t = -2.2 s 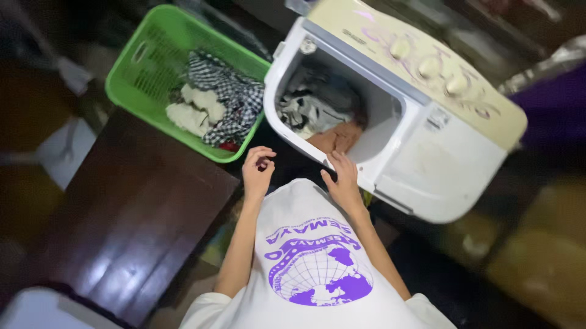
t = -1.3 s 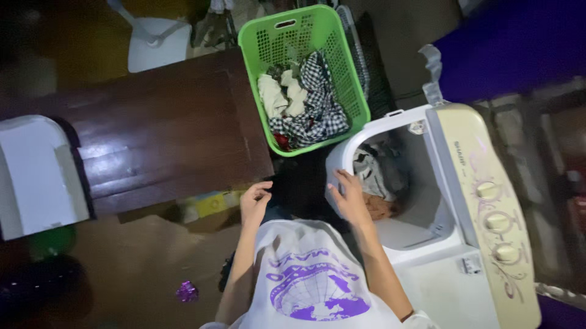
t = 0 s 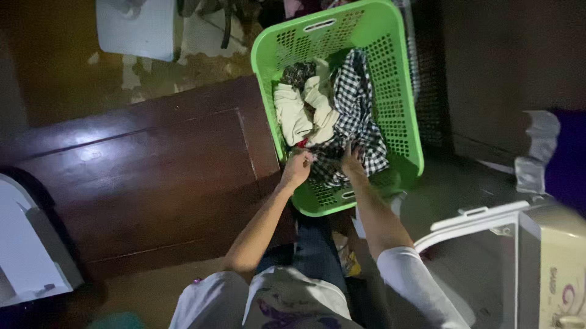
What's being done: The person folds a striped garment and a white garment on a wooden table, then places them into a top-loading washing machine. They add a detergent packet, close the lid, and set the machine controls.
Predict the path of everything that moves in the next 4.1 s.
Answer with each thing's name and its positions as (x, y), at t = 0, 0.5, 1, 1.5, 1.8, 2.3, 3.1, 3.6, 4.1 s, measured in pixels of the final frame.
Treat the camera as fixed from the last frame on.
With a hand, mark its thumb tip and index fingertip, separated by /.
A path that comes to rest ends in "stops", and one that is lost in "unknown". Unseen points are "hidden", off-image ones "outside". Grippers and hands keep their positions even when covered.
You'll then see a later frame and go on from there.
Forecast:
cream ribbed knit top: (320, 107) (325, 102) (328, 125) (292, 220) (281, 272) (248, 311) (239, 294) (141, 283) (173, 203)
left hand: (307, 164)/(309, 161) (330, 140)/(319, 117) (325, 169)/(322, 165) (262, 254)/(261, 250) (203, 273)/(208, 265) outside/(165, 318) (160, 289)/(169, 262) (14, 326)/(2, 307) (177, 258)/(168, 247)
right hand: (331, 158)/(346, 143) (329, 172)/(332, 171) (347, 146)/(331, 149) (330, 199)/(317, 188) (319, 279)/(305, 265) (341, 319)/(334, 301) (320, 275)/(312, 266) (329, 295)/(320, 257) (260, 229)/(257, 232)

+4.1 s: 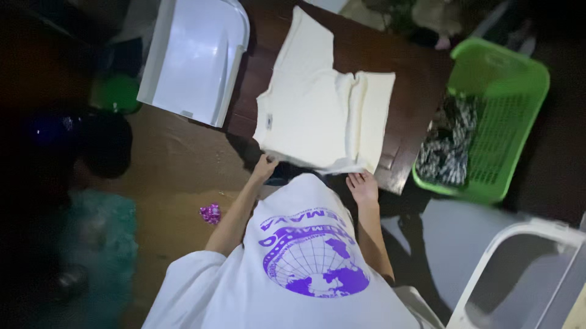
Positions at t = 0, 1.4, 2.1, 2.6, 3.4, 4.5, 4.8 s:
cream ribbed knit top: (316, 111) (297, 102) (296, 124) (293, 132) (298, 127) (296, 142) (316, 168)
left hand: (281, 156)/(270, 147) (324, 163)/(322, 157) (293, 176)/(290, 165) (314, 178)/(309, 168) (285, 167)/(288, 165) (265, 168)/(260, 163) (305, 164)/(305, 153)
right hand: (364, 166)/(359, 168) (336, 153)/(336, 153) (321, 179)/(317, 159) (322, 160)/(323, 164) (353, 138)/(348, 138) (325, 153)/(321, 150) (331, 152)/(327, 152)

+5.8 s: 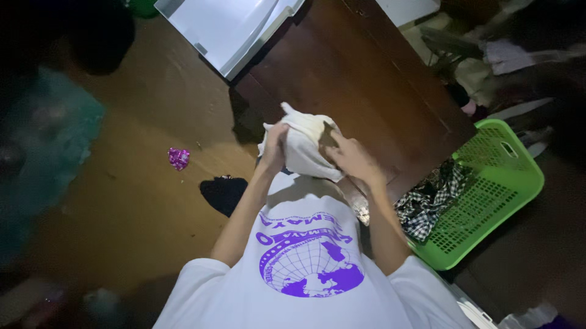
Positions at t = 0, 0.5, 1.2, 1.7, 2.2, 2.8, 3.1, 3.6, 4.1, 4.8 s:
cream ribbed knit top: (304, 142) (313, 128) (332, 137) (328, 125) (372, 94) (376, 130) (366, 129) (344, 127) (346, 126) (331, 120)
left hand: (285, 126)/(299, 122) (249, 111)/(252, 108) (315, 121)/(314, 125) (340, 144)/(336, 146) (331, 144)/(331, 129) (324, 140)/(319, 144) (329, 158)/(324, 159) (316, 148)/(315, 150) (309, 146)/(303, 132) (323, 136)/(323, 123)
right hand: (329, 154)/(326, 137) (377, 134)/(376, 128) (384, 126)/(387, 125) (339, 128)/(337, 125) (375, 95)/(372, 93) (398, 101)/(393, 99) (386, 98)/(381, 97) (311, 124)/(308, 122) (325, 107)/(322, 106) (374, 116)/(373, 107)

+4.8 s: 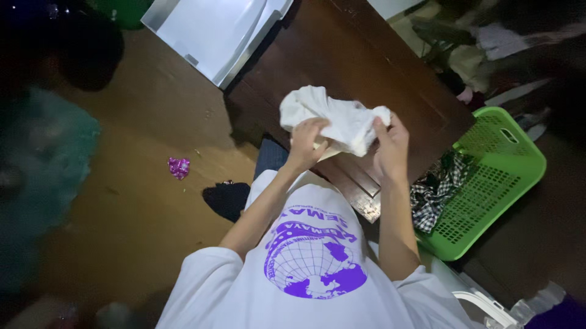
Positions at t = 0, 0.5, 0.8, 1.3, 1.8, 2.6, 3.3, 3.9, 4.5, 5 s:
cream ribbed knit top: (333, 122) (324, 135) (334, 129) (327, 128) (316, 130) (322, 131) (324, 134) (324, 133) (328, 132) (319, 133)
left hand: (325, 138)/(325, 125) (317, 102)/(318, 105) (309, 114)/(304, 98) (314, 103)/(322, 107) (309, 114)/(320, 112) (324, 127)/(329, 116) (333, 134)/(333, 124) (335, 140)/(332, 133) (299, 111)/(303, 106) (309, 130)/(314, 118)
right hand: (376, 117)/(375, 108) (352, 129)/(346, 119) (371, 117)/(363, 111) (362, 112)/(360, 99) (319, 146)/(324, 140) (348, 132)/(353, 122) (356, 124)/(356, 123) (367, 144)/(357, 138) (366, 133)/(360, 124) (362, 125)/(351, 134)

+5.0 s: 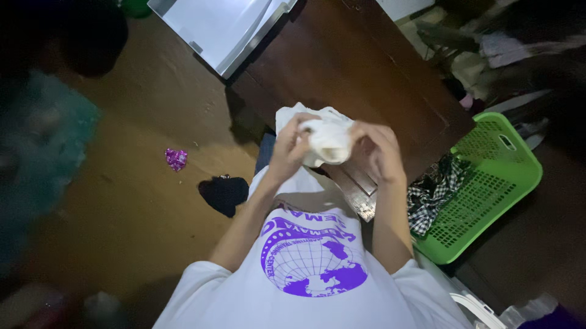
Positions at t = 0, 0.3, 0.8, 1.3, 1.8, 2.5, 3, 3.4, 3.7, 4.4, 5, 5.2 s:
cream ribbed knit top: (321, 136) (303, 138) (323, 60) (323, 84) (315, 85) (303, 90) (289, 100) (288, 102) (291, 104) (302, 123) (306, 125) (302, 119)
left hand: (312, 134)/(317, 122) (276, 149)/(284, 150) (124, 104)/(181, 103) (284, 140)/(277, 127) (300, 133)/(299, 133) (315, 133)/(311, 122) (293, 115)/(298, 121) (307, 125)/(308, 132) (286, 117)/(287, 121) (290, 108)/(292, 108) (307, 121)/(307, 121) (330, 133)/(326, 121)
right hand: (365, 128)/(354, 136) (321, 135)/(325, 120) (419, 54)/(440, 45) (354, 142)/(362, 128) (371, 130)/(372, 129) (327, 136)/(329, 131) (337, 134)/(335, 127) (312, 142)/(313, 132) (317, 137)/(316, 128) (342, 139)/(342, 133) (363, 124)/(359, 126) (364, 116)/(355, 117)

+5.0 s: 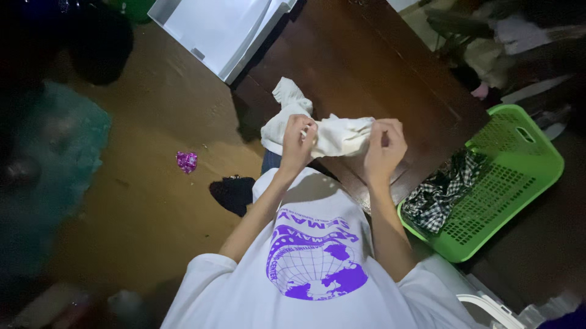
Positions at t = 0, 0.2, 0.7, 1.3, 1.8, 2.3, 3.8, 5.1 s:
cream ribbed knit top: (313, 131) (308, 125) (307, 126) (312, 136) (331, 139) (356, 227) outside outside
left hand: (314, 126)/(314, 126) (338, 138)/(333, 126) (319, 122)/(322, 123) (293, 136)/(288, 140) (340, 168)/(346, 164) (353, 168)/(356, 195) outside outside
right hand: (373, 126)/(369, 128) (373, 118)/(364, 119) (339, 158)/(341, 129) (318, 141)/(327, 141) (351, 149)/(352, 142) (353, 247)/(365, 236) outside outside

